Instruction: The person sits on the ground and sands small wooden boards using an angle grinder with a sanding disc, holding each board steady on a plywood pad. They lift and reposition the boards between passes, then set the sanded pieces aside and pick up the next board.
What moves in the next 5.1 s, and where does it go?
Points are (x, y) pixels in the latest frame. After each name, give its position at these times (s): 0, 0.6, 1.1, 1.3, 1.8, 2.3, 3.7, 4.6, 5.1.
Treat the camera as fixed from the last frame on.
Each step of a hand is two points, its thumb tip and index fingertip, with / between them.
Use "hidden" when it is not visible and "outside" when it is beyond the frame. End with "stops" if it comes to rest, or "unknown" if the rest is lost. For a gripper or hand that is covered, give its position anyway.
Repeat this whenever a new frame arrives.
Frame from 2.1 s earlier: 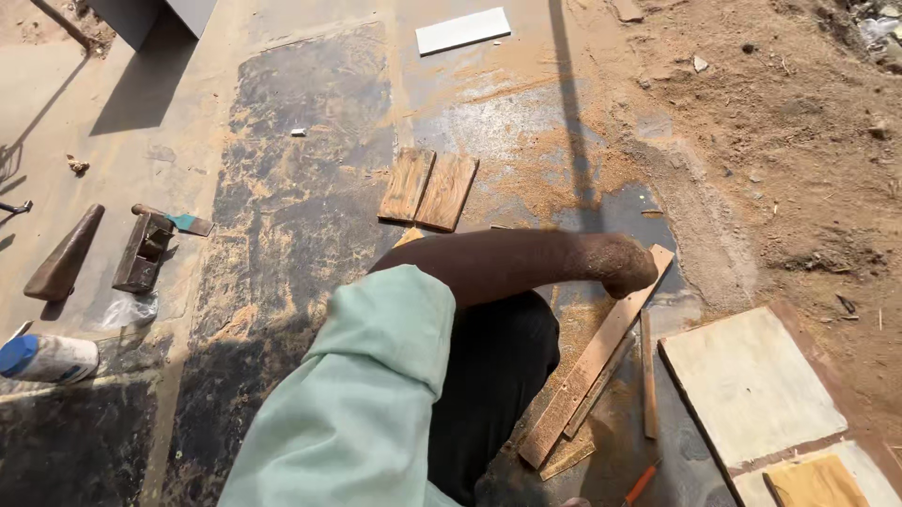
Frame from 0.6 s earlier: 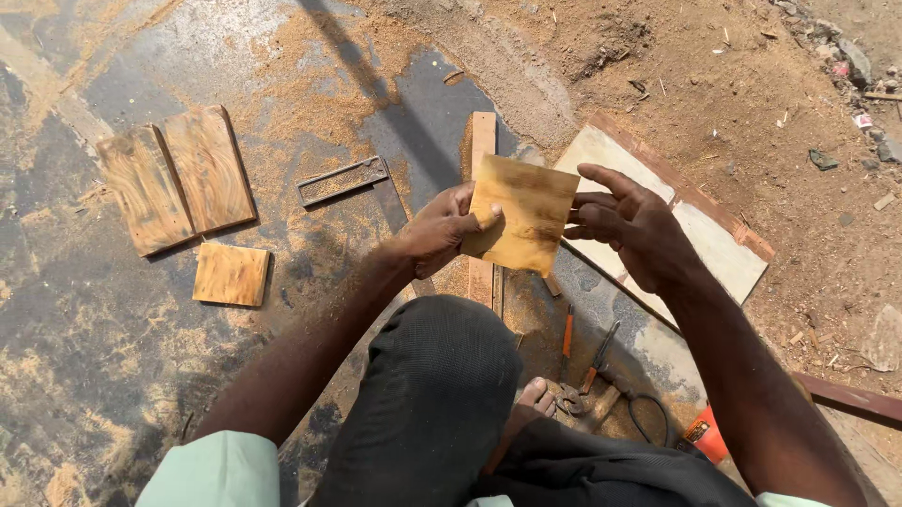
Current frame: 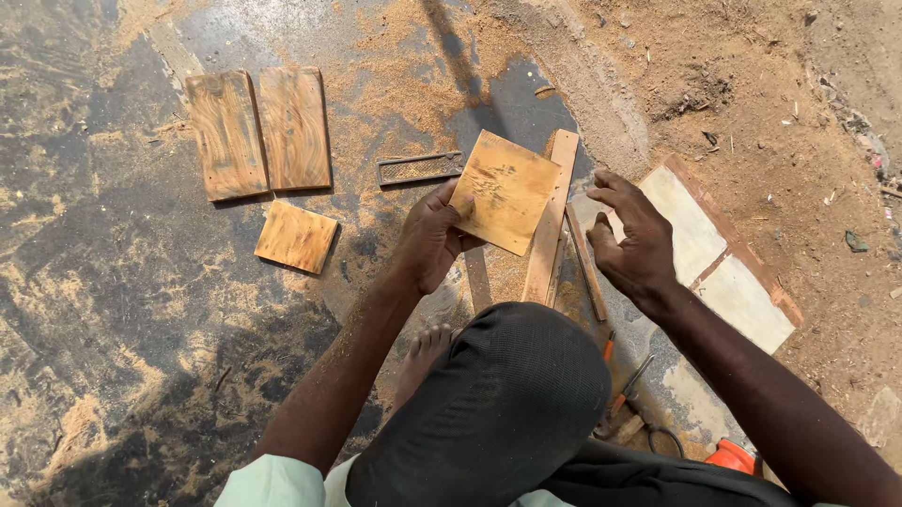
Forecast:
pale yellow square wooden board: (503, 192) (257, 279) (206, 307) stops
brown-grained square wooden board: (296, 237) (296, 237) (296, 237) (287, 222) (513, 255) (717, 336) (708, 328) stops
orange angle grinder with sanding disc: (730, 459) (730, 459) (730, 459) (730, 459) (730, 459) (730, 459) (726, 485) outside (866, 419)
left hand: (470, 197)/(485, 180) (229, 293)/(228, 280) (347, 256)/(283, 218) (333, 243)/(280, 201) (462, 218)/(512, 244) (600, 242)/(585, 244) (656, 462)/(648, 430) outside/(725, 485) (764, 452)/(754, 430)
right hand: (596, 218)/(589, 191) (575, 234)/(572, 222) (601, 234)/(603, 218) (609, 237)/(613, 223) (547, 277)/(549, 243) (711, 342)/(718, 335) (673, 481)/(679, 488) outside/(856, 443) (789, 471)/(725, 408)

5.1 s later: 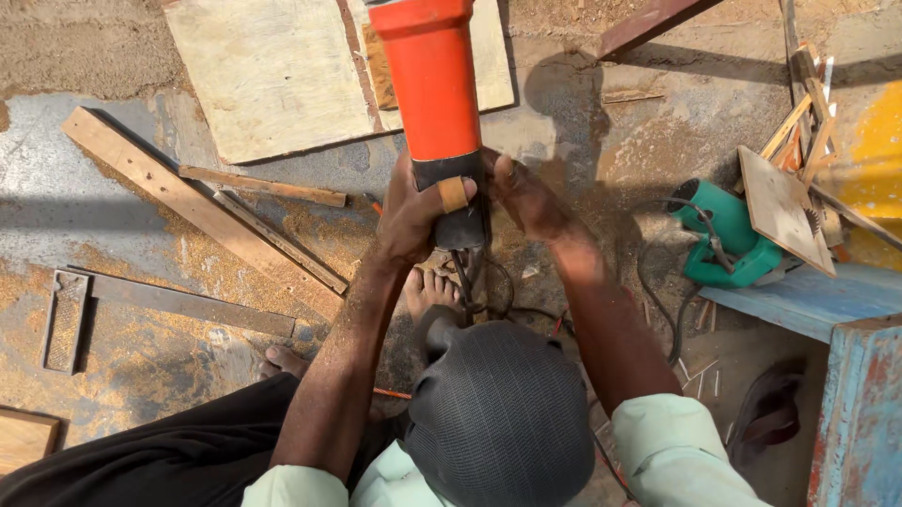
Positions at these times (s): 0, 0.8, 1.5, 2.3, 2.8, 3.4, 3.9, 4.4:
orange angle grinder with sanding disc: (431, 82) (185, 48) (484, 126) (459, 102) (452, 113) (433, 118) (481, 126) (428, 121)
left hand: (468, 184)/(471, 145) (289, 134)/(290, 94) (476, 226)/(476, 227) (505, 213)/(436, 153) (499, 181)/(433, 146) (490, 181)/(420, 152) (524, 191)/(471, 152) (488, 178)/(420, 151)
right hand: (507, 167)/(438, 152) (715, 458)/(733, 463) (457, 119)/(464, 116) (440, 108)/(457, 101) (425, 118)/(443, 126) (417, 129)/(430, 130) (460, 132)/(469, 137) (409, 136)/(424, 138)

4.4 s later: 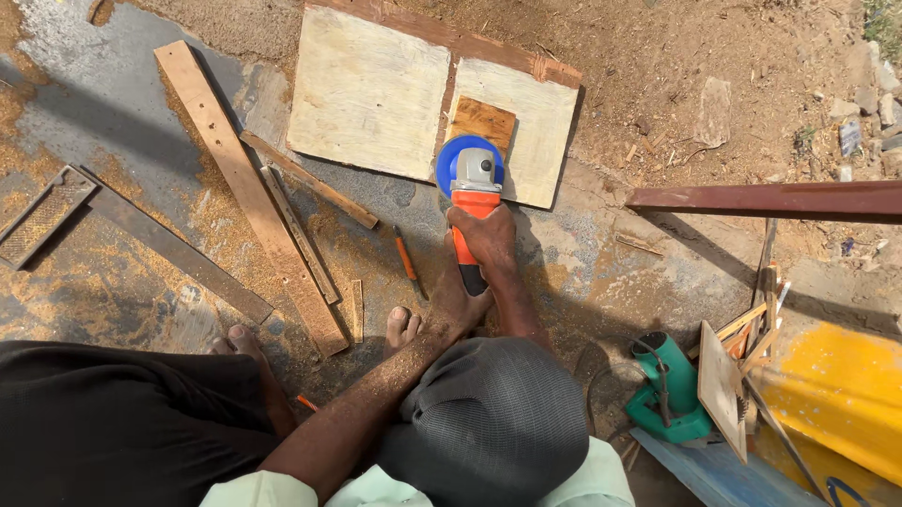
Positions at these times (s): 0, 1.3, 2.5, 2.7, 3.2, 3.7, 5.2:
orange angle grinder with sanding disc: (474, 210) (508, 206) (475, 179) (474, 190) (471, 184) (455, 196) (503, 202)
left hand: (501, 276)/(453, 227) (531, 286)/(478, 228) (498, 257)/(445, 200) (498, 267)/(444, 207) (494, 260)/(443, 200) (487, 271)/(430, 216) (520, 277)/(470, 224)
right hand: (450, 212)/(460, 217) (487, 207)/(496, 209) (454, 180)/(467, 186) (455, 189)/(465, 196) (447, 182)/(462, 188) (439, 197)/(450, 206) (481, 204)/(490, 203)

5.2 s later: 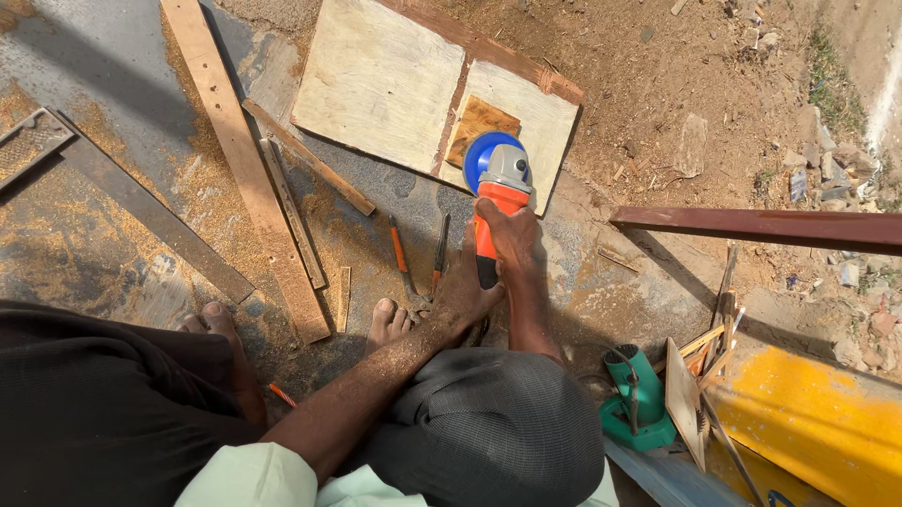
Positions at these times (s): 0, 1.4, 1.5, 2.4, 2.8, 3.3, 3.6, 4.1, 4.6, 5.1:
orange angle grinder with sanding disc: (499, 207) (473, 218) (480, 221) (479, 238) (481, 236) (493, 248) (473, 218) (478, 219) (458, 185) (500, 208)
left hand: (508, 281)/(463, 226) (496, 286)/(446, 235) (498, 295)/(453, 240) (489, 311)/(458, 262) (489, 305)/(450, 248) (501, 317)/(472, 260) (489, 293)/(444, 231) (495, 292)/(451, 232) (474, 264)/(427, 203) (507, 282)/(471, 219)
right hand: (479, 206)/(485, 207) (453, 216)/(459, 215) (462, 220)/(466, 219) (461, 235)/(465, 242) (462, 231)/(465, 236) (474, 242)/(479, 249) (452, 216)/(462, 223) (458, 218)/(467, 223) (439, 185)/(451, 194) (482, 203)/(486, 210)

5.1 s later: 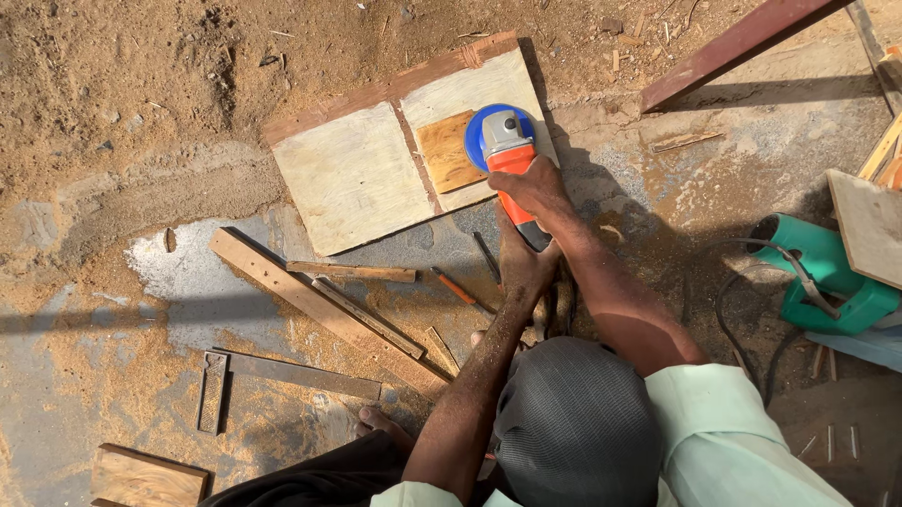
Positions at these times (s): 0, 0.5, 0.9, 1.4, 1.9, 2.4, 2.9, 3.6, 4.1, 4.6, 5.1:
brown-grained square wooden board: (448, 152) (448, 152) (448, 152) (448, 152) (448, 152) (448, 152) (448, 152) (448, 152) (448, 152) (448, 152) (424, 120)
orange angle grinder with sanding disc: (513, 170) (466, 175) (507, 181) (514, 213) (501, 201) (496, 201) (538, 196) (627, 188) (622, 191) (639, 216) (642, 228)
left hand: (566, 233)/(498, 199) (525, 231)/(454, 207) (560, 243)/(498, 209) (563, 278)/(495, 242) (558, 256)/(487, 231) (552, 257)/(485, 230) (586, 261)/(520, 223) (626, 303)/(601, 244) (636, 274)/(598, 245) (473, 188)/(449, 103) (424, 142)/(455, 111)
right hand: (493, 180)/(506, 179) (445, 188)/(465, 179) (487, 191)/(492, 186) (486, 222)/(497, 225) (480, 212)/(493, 211) (479, 214)/(494, 212) (515, 203)/(519, 200) (612, 190)/(606, 173) (587, 214)/(624, 191) (630, 236)/(631, 221) (627, 243)/(644, 232)

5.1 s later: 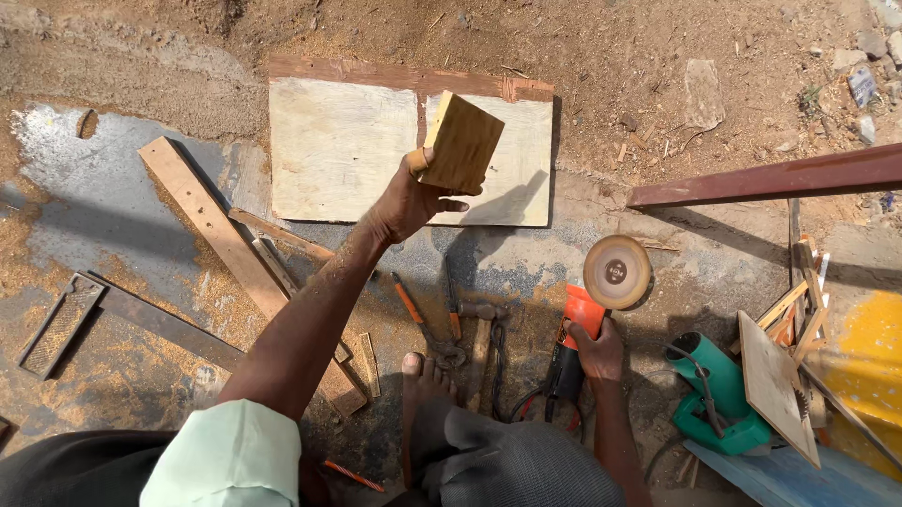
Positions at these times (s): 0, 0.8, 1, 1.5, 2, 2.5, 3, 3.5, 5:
brown-grained square wooden board: (462, 144) (464, 164) (456, 162) stops
orange angle grinder with sanding disc: (584, 314) (582, 318) (581, 320) (581, 322) (576, 310) (548, 249) (548, 223) (480, 201) (475, 224)
left hand: (446, 162)/(475, 146) (432, 142)/(434, 113) (431, 171)/(418, 151) (418, 195)/(430, 126) (528, 350)/(511, 310) (542, 350)/(510, 296) (516, 332)/(499, 310) (523, 264)/(459, 224) (523, 288)/(477, 247)
right hand: (569, 323)/(583, 318) (568, 324)/(578, 318) (568, 326)/(579, 320) (568, 328)/(579, 316) (564, 324)/(572, 304) (517, 250)/(542, 228) (517, 223)/(542, 203) (462, 215)/(477, 202) (458, 240)/(478, 227)

